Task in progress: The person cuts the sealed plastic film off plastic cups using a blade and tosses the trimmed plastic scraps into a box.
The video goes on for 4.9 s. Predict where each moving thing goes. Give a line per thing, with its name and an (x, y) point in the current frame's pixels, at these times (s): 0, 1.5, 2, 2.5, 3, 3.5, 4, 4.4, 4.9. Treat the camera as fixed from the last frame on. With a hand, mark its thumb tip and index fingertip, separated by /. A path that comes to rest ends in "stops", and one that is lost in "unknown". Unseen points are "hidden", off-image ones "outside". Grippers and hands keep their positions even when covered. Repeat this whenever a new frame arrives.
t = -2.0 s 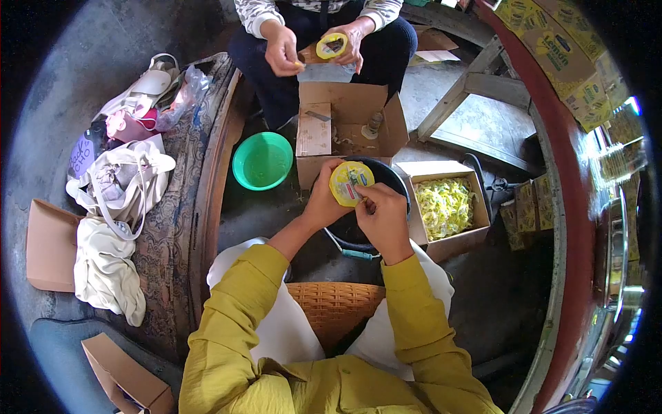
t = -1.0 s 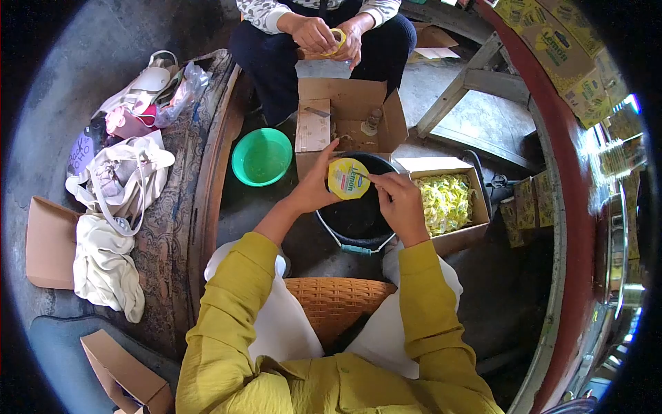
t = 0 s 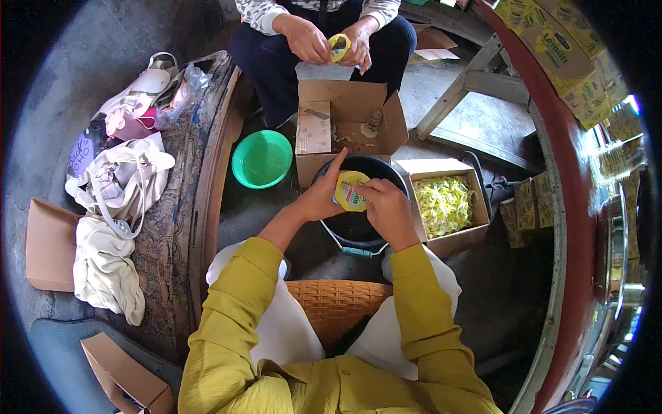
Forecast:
clear plastic cup with yellow rim: (351, 191) (344, 187) (352, 190) (356, 210) (354, 212) (347, 216) (355, 205) (354, 208) (342, 221)
small metal blade: (353, 185) (365, 191) (406, 181) (398, 175) (392, 174) stops
yellow printed plastic lid film: (353, 191) (345, 186) (356, 190) (365, 212) (359, 211) (366, 220) (368, 206) (358, 213) (346, 221)
left hand: (353, 210)/(346, 149) (346, 203)/(332, 146) (352, 203)/(352, 155) (355, 223)/(369, 175) (354, 223)/(353, 195) (362, 205)/(363, 199) (359, 213)/(354, 188) (351, 220)/(345, 202) (341, 229)/(336, 223)
right hand: (368, 197)/(357, 187) (385, 198)/(373, 191) (416, 187)/(411, 172) (408, 184)/(404, 166) (404, 183)/(400, 165) stops

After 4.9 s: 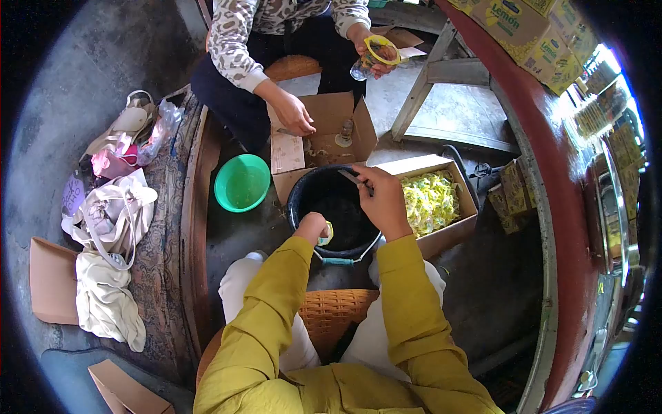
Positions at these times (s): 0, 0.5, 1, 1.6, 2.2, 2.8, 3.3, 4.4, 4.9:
clear plastic cup with yellow rim: (323, 233) (327, 217) (329, 224) (331, 224) (340, 208) (291, 193) (281, 184) (296, 186) (301, 185)
small metal blade: (351, 177) (350, 175) (352, 176) (356, 176) (368, 158) (362, 132) (316, 164) (324, 173) (322, 174)
yellow printed plastic lid film: (327, 232) (332, 215) (334, 224) (337, 224) (352, 197) (288, 159) (294, 166) (314, 167) (317, 166)
left hand: (322, 241)/(317, 236) (330, 231)/(322, 211) (324, 242)/(318, 230) (322, 241)/(319, 235) (347, 215)/(338, 197) (312, 208)/(286, 180) (286, 205)/(265, 172) (298, 212)/(281, 176) (304, 210)/(287, 177)
right hand: (363, 185)/(356, 166) (363, 184)/(356, 166) (364, 186)/(357, 168) (365, 187)/(360, 166) (368, 174)/(376, 151) (363, 156)/(379, 126) (350, 173)/(338, 164) (357, 174)/(344, 148) (354, 172)/(348, 144)

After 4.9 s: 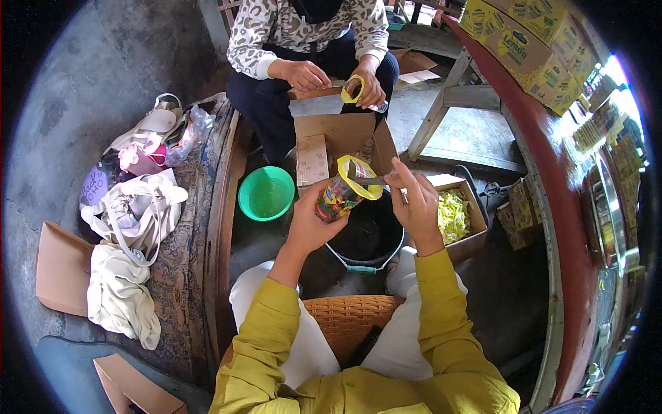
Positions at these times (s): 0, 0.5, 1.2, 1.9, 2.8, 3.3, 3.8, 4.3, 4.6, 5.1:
clear plastic cup with yellow rim: (345, 191) (349, 196) (353, 200) (361, 210) (353, 200) (360, 215) (358, 201) (356, 205) (358, 212) (363, 220)
small metal blade: (369, 181) (376, 185) (380, 188) (377, 190) (375, 187) (384, 193) (379, 187) (377, 190) stops
yellow printed plastic lid film: (360, 176) (363, 179) (368, 185) (371, 189) (366, 184) (374, 198) (371, 189) (371, 190) (381, 192) (384, 191)
left hand: (346, 213)/(333, 183) (355, 225)/(345, 192) (355, 228)/(346, 180) (357, 248)/(364, 211) (358, 227)/(349, 199) (358, 251)/(366, 224) (355, 229)/(348, 196) (359, 233)/(352, 202) (360, 242)/(357, 207) (361, 266)/(374, 238)
right hand: (394, 182)/(393, 158) (395, 183)/(399, 158) (397, 185)/(399, 158) (396, 189)/(398, 159) (390, 187)/(392, 162) (385, 195)/(392, 166) (394, 185)/(393, 162) (390, 189)/(390, 168) (392, 196)/(391, 172) (387, 204)/(382, 189)

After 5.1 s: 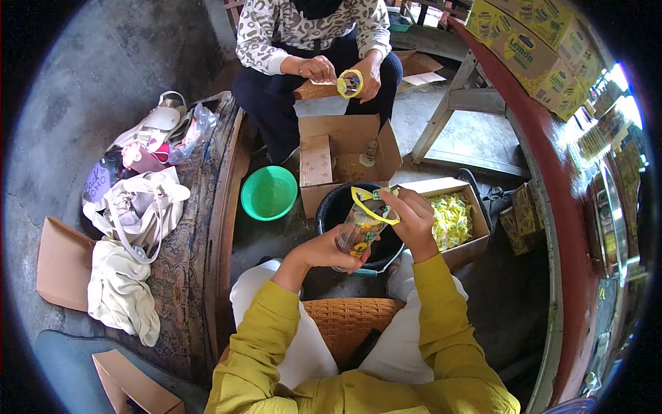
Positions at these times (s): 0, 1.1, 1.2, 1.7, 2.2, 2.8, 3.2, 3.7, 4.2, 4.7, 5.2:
clear plastic cup with yellow rim: (364, 224) (360, 214) (360, 218) (365, 229) (365, 232) (364, 209) (368, 214) (369, 222) (372, 226) (363, 217) (366, 217)
small metal blade: (379, 197) (375, 196) (375, 197) (377, 201) (376, 206) (383, 194) (382, 194) (381, 200) (442, 176) (463, 203) (462, 215)
yellow printed plastic lid film: (386, 195) (383, 195) (383, 196) (383, 195) (381, 199) (397, 190) (392, 191) (389, 194) (429, 168) (458, 202) (458, 210)
left hand: (361, 270)/(375, 242) (364, 248)/(364, 217) (363, 254)/(367, 225) (359, 272)/(381, 248) (353, 273)/(380, 257) (363, 239)/(362, 203) (372, 240)/(369, 208) (370, 254)/(375, 219) (374, 259)/(382, 224) (364, 250)/(369, 214) (367, 247)/(370, 214)
right hand: (389, 208)/(384, 193) (392, 201)/(385, 190) (391, 203)/(384, 191) (389, 211)/(382, 198) (385, 212)/(381, 200) (405, 196)/(400, 190) (402, 199)/(395, 193) (392, 207)/(389, 197) (441, 181)/(441, 171) (467, 208)/(479, 185) (458, 220)/(468, 208)

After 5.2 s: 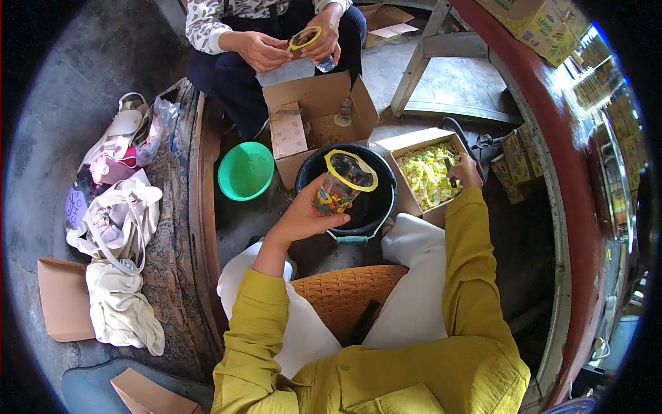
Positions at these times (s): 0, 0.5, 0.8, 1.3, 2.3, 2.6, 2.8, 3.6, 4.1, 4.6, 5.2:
clear plastic cup with yellow rim: (341, 185) (340, 184) (342, 185) (344, 187) (330, 173) (318, 174) (312, 167) (309, 171) (312, 165) (321, 177) (322, 175)
small metal blade: (452, 168) (453, 163) (455, 163) (456, 162) (456, 112) (403, 117) (377, 124) (343, 154) (352, 155) (358, 151) (362, 159)
left hand: (348, 219)/(346, 182) (347, 220)/(344, 182) (347, 219)/(344, 183) (348, 220)/(344, 182) (341, 202)/(325, 155) (330, 200)/(313, 154) (325, 197)/(309, 153) (328, 198)/(303, 154) (336, 186)/(297, 146) (347, 203)/(304, 156) (351, 198)/(329, 158)
right hand: (448, 173)/(458, 160) (452, 167)/(462, 145) (453, 169)/(466, 145) (455, 163)/(473, 140) (447, 131)/(460, 115) (413, 130)/(415, 119) (383, 140)/(387, 128) (347, 172)/(350, 158) (354, 170)/(356, 157) (360, 167)/(365, 153) (359, 176)/(365, 165)

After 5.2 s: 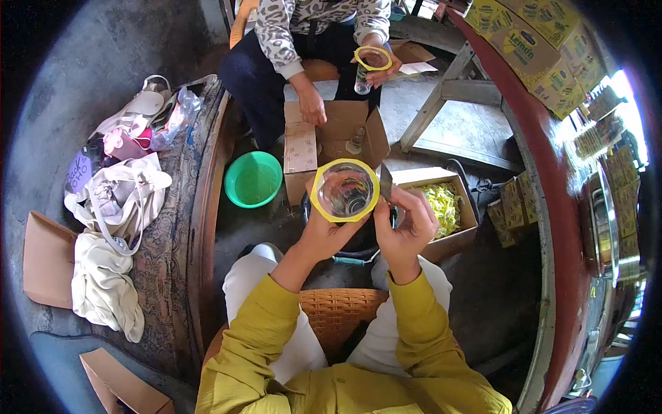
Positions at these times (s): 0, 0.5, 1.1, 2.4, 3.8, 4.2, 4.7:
left hand: (367, 217)/(354, 177) (362, 214)/(353, 186) (363, 212)/(336, 176) (362, 214)/(342, 174) (365, 219)/(349, 181) (362, 215)/(344, 176) (364, 218)/(350, 181)

